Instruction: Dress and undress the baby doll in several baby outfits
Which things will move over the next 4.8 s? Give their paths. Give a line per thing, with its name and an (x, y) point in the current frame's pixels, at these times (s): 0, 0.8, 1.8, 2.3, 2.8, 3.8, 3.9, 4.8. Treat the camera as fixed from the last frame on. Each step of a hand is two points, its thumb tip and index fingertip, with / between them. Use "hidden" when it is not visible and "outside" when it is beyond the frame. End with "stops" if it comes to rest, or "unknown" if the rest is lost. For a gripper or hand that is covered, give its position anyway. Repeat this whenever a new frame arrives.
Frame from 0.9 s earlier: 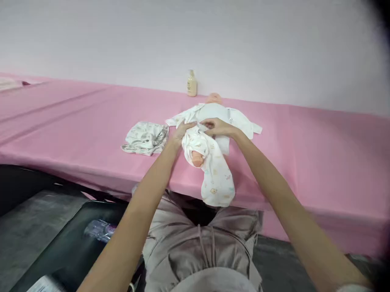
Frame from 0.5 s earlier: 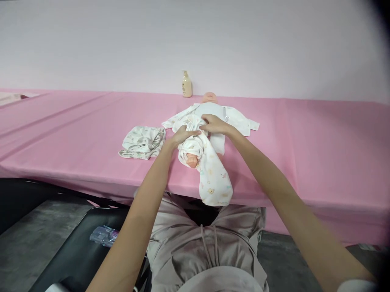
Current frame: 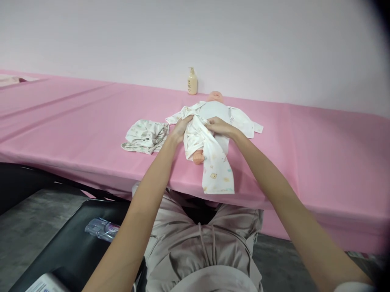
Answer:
white baby pants with orange print: (207, 150) (211, 148) (210, 146) (210, 145) (211, 144) (210, 142) (210, 141) (207, 138)
right hand: (199, 128)/(208, 128) (201, 128)/(203, 123) (209, 124)/(211, 123) (203, 131)/(203, 127) (203, 126)/(202, 124) (207, 131)/(204, 125) (207, 131)/(204, 124) unknown

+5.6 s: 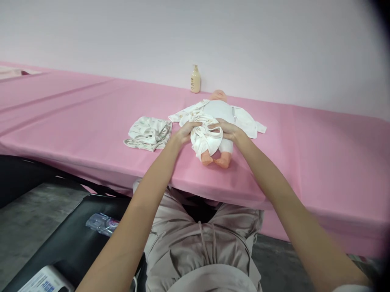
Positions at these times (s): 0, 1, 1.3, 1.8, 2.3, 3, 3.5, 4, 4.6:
white baby pants with orange print: (206, 136) (206, 136) (207, 134) (208, 138) (207, 138) (207, 137) (220, 141) (224, 146) (215, 144)
left hand: (204, 124)/(210, 122) (207, 123)/(211, 124) (210, 131)/(213, 125) (207, 125)/(213, 123) (211, 129)/(210, 130) (209, 127)/(206, 130) (223, 148)/(223, 140) (226, 139)/(218, 140) (219, 135)/(216, 131)
right hand: (207, 129)/(204, 123) (211, 125)/(209, 117) (209, 114)/(213, 116) (210, 122)/(212, 121) (221, 108)/(217, 118) (222, 144)/(218, 134) (235, 120)/(240, 111) (220, 131)/(224, 134) (217, 142)/(220, 145)

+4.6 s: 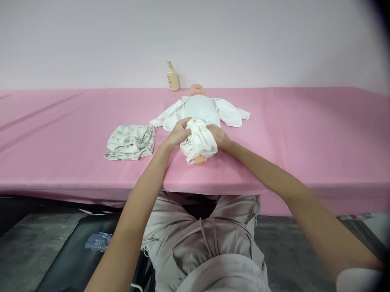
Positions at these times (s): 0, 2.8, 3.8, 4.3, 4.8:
baby doll with white cloth body: (199, 114) (206, 112) (205, 112) (206, 111) (203, 113)
white baby pants with orange print: (199, 141) (208, 139) (208, 136) (210, 137) (203, 135)
left hand: (199, 131)/(196, 128) (202, 129)/(206, 125) (214, 142)/(215, 141) (206, 134)/(208, 130) (219, 153)/(220, 152)

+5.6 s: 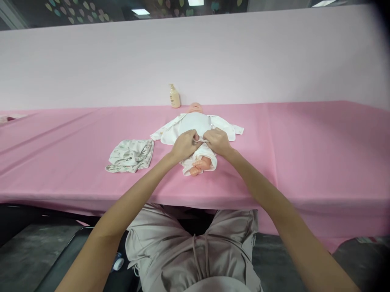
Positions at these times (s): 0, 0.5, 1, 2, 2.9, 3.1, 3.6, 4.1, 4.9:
white baby pants with orange print: (200, 156) (198, 156) (197, 153) (198, 156) (192, 157) (191, 157) (193, 161) stops
right hand: (206, 139)/(204, 141) (200, 139)/(200, 140) (204, 137)/(209, 139) (209, 147)/(218, 148) (206, 143)/(209, 145) (205, 144)/(205, 145) (202, 145)/(202, 147) (205, 146)/(209, 150) (207, 145)/(217, 150)

